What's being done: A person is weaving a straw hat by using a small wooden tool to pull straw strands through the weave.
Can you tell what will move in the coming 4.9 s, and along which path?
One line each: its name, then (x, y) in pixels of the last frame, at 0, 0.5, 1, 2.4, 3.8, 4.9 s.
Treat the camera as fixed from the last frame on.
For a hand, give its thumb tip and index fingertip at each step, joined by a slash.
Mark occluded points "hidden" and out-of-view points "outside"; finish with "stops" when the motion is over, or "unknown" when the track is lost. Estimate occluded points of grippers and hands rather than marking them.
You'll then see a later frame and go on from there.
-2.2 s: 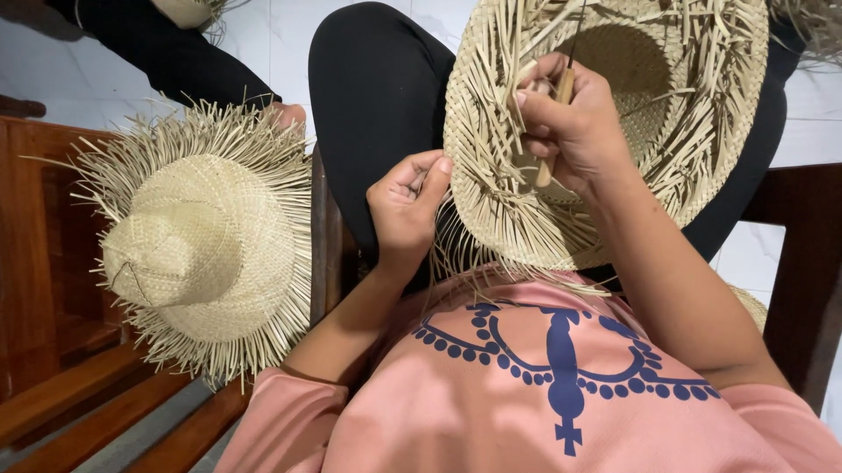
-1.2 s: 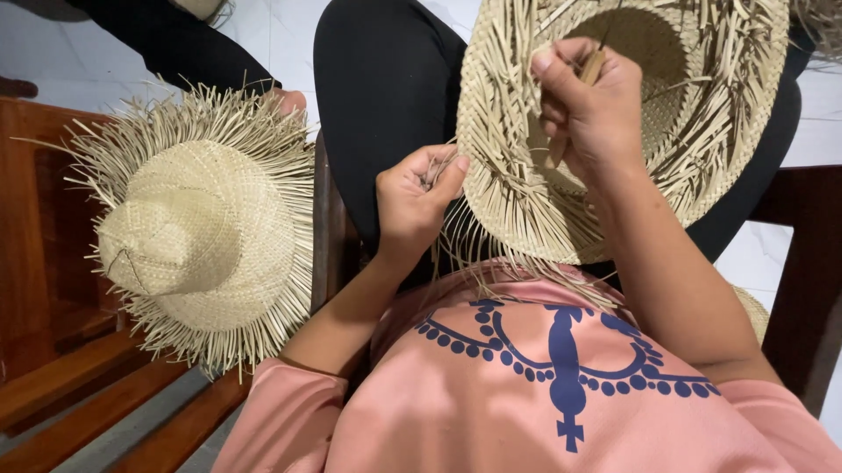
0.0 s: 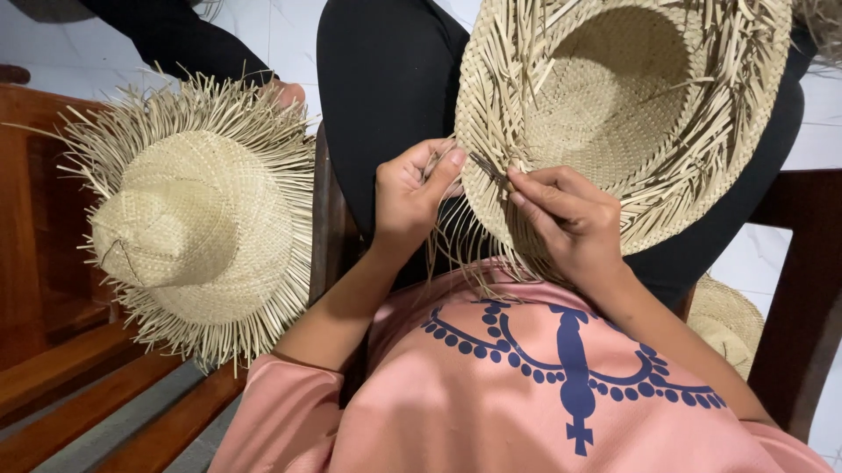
woven straw hat with tucked brim: (621, 89) (621, 89) (624, 90) (629, 78) stops
wooden-handled weaving needle: (518, 189) (511, 185) (510, 186) (491, 163) stops
left hand: (456, 153)/(461, 148) (456, 155)/(461, 144) (450, 150)/(460, 143) (434, 136)/(453, 148) (444, 121)/(451, 122) (448, 116)/(440, 119)
right hand: (509, 194)/(502, 178) (503, 188)/(496, 171) (504, 183)/(503, 165) (487, 162)/(491, 141) (496, 160)/(499, 143) (481, 163)/(493, 139)

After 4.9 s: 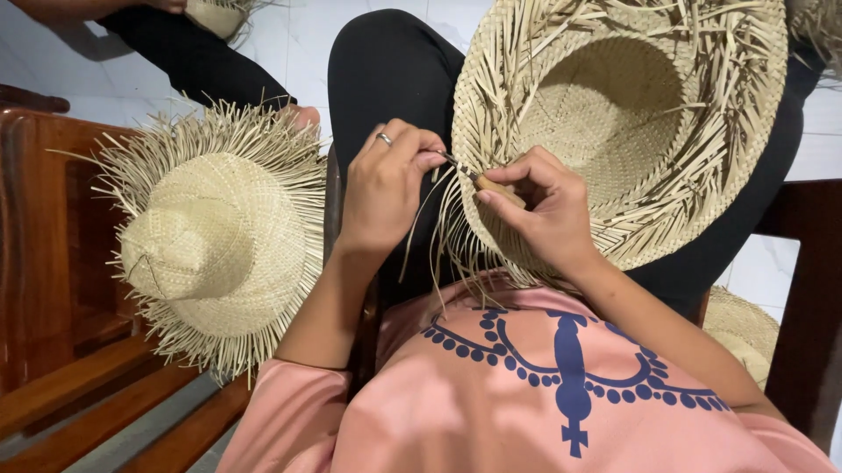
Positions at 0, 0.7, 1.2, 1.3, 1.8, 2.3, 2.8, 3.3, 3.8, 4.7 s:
woven straw hat with tucked brim: (618, 113) (619, 114) (618, 113) (621, 112) (621, 110) (619, 113) (623, 110) (624, 112) (625, 111) (615, 134)
wooden-handled weaving needle: (489, 187) (492, 189) (514, 220) (520, 228) (544, 247) (552, 245) (553, 206) (584, 129) (570, 117) (594, 207)
left hand: (445, 151)/(438, 154) (463, 174)/(463, 163) (459, 172)/(460, 162) (460, 172)/(459, 162) (452, 167)/(449, 150) (451, 171)/(449, 159) (465, 176)/(457, 157) (467, 175)/(459, 156) (459, 171)/(467, 161) (467, 123)/(477, 131)
right hand: (478, 192)/(489, 169) (481, 196)/(490, 181) (513, 222)/(503, 210) (522, 227)/(512, 215) (552, 248)/(541, 234) (546, 259)/(544, 231) (535, 218)/(539, 194) (544, 127)/(547, 109) (524, 115)/(539, 124) (564, 209)/(567, 214)

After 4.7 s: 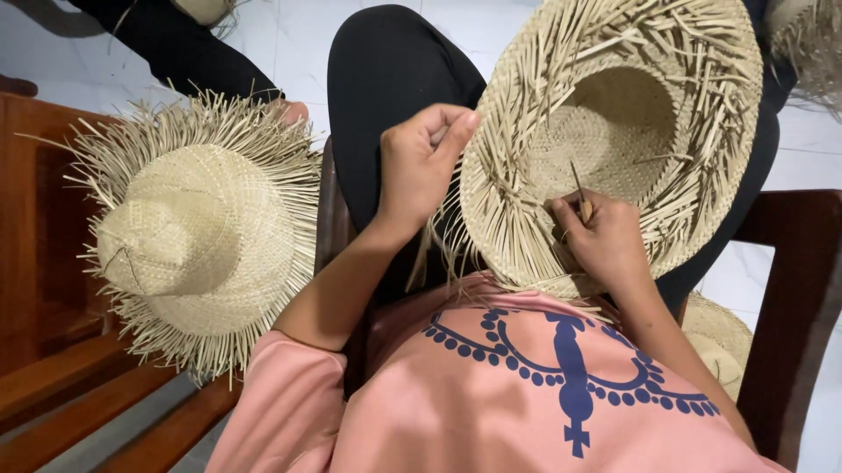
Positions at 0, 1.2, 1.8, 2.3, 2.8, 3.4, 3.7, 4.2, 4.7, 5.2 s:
woven straw hat with tucked brim: (610, 137) (608, 142) (609, 129) (598, 115) stops
wooden-handled weaving needle: (584, 208) (578, 213) (576, 200) (542, 159) (523, 193) (502, 191) (499, 192) stops
left hand: (469, 117)/(479, 126) (537, 8)/(476, 45) (448, 168)/(457, 154) (455, 138)/(462, 127) (453, 154)/(460, 140) (455, 150)/(466, 143) (457, 148)/(467, 146) (457, 150)/(465, 148) (463, 152)/(470, 147) (454, 147)/(462, 140)
right hand: (556, 209)/(558, 214) (550, 207)/(549, 213) (534, 185)/(533, 181) (493, 160)/(500, 156) (502, 191)/(496, 146) (498, 182)/(494, 183) (494, 183)/(493, 180) (487, 177)/(487, 172) (492, 176)/(491, 177) (479, 201)/(490, 164)

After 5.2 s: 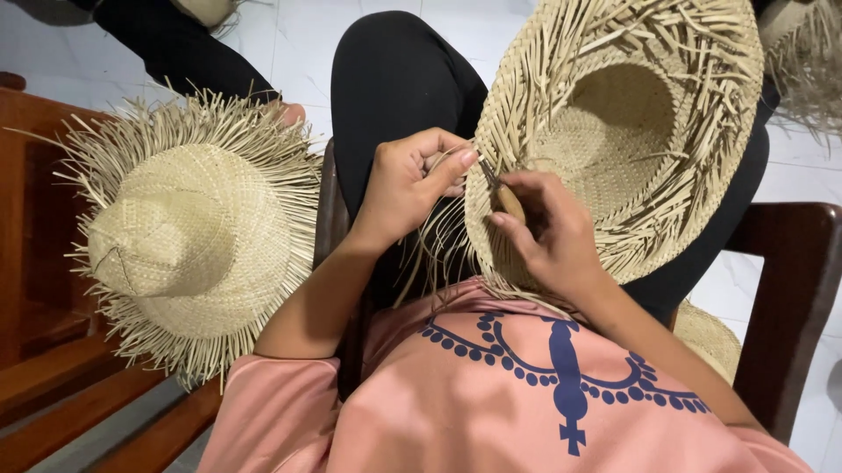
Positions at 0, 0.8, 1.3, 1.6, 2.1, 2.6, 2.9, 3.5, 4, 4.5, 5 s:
woven straw hat with tucked brim: (613, 131) (617, 147) (618, 152) (619, 149) (617, 145) stops
wooden-handled weaving needle: (508, 200) (508, 193) (504, 196) (506, 192) (504, 190) (501, 198) (501, 201) (497, 210) (498, 217) (514, 241) (530, 256)
left hand: (467, 159)/(474, 151) (473, 184)/(476, 184) (463, 176)/(478, 186) (462, 176)/(461, 172) (450, 165)/(455, 161) (454, 163)/(458, 140) (451, 154)/(461, 157) (438, 180)/(426, 188) (456, 189)/(464, 185) (452, 182)/(450, 167) (450, 178)/(452, 165)
right hand: (489, 213)/(502, 177) (498, 202)/(510, 181) (491, 202)/(503, 174) (498, 199)/(510, 169) (494, 201)/(508, 168) (489, 206)/(501, 176) (487, 205)/(499, 178) (489, 219)/(491, 198) (488, 225)/(501, 207) (513, 249)/(507, 234) (532, 261)/(524, 254)

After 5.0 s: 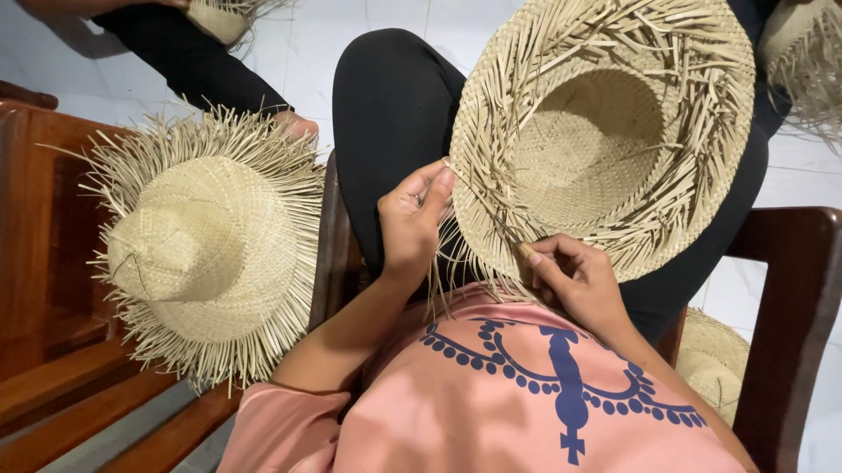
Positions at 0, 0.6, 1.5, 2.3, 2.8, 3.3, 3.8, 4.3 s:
wooden-handled weaving needle: (528, 252) (536, 253) (549, 236) (569, 233) (577, 90) (582, 92) (573, 104) (561, 100)
left hand: (445, 177)/(448, 165) (452, 175)/(452, 165) (453, 171)/(452, 159) (441, 165)/(440, 144) (451, 145)/(453, 132) stops
right hand: (530, 257)/(521, 251) (534, 262)/(531, 246) (549, 241)/(530, 234) (541, 237)/(562, 250) (522, 93)/(537, 80) (531, 93)/(553, 89) (521, 109)/(531, 98) (505, 102)/(530, 89)

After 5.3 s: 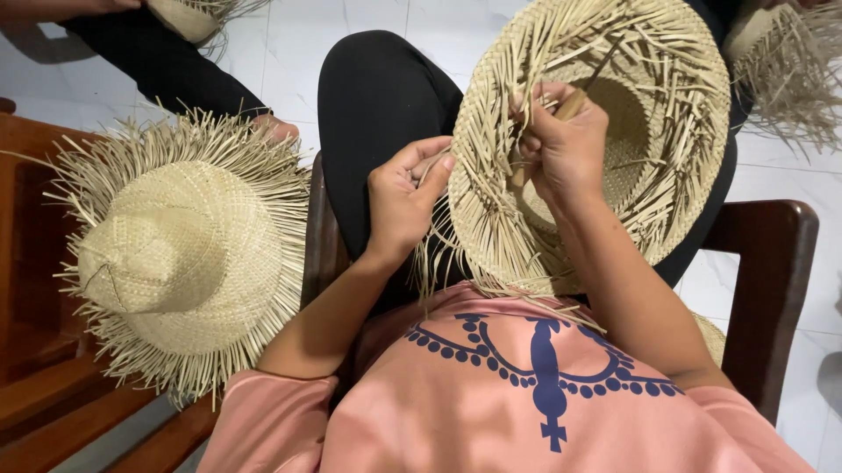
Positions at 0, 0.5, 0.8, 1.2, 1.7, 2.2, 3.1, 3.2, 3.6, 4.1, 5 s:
wooden-handled weaving needle: (566, 108) (560, 112) (553, 135) (525, 188) (519, 221) (506, 206) (497, 207) (497, 207) (492, 205) (491, 205) (494, 199)
left hand: (451, 160)/(450, 143) (451, 168)/(446, 140) (450, 168)/(442, 137) (454, 175)/(447, 146) (453, 176)/(451, 149) (452, 178)/(449, 150) (449, 173)/(450, 154) (450, 172)/(451, 153) (451, 173)/(452, 154) (450, 172)/(448, 150) (453, 180)/(457, 169)
right hand: (528, 95)/(532, 99) (509, 101)/(526, 105) (509, 137)/(526, 129) (476, 185)/(490, 178) (508, 227)/(509, 191) (501, 210)/(492, 195) (489, 211)/(486, 196) (489, 211)/(486, 193) (481, 208)/(485, 190) (484, 209)/(486, 193) (479, 198)/(486, 184)

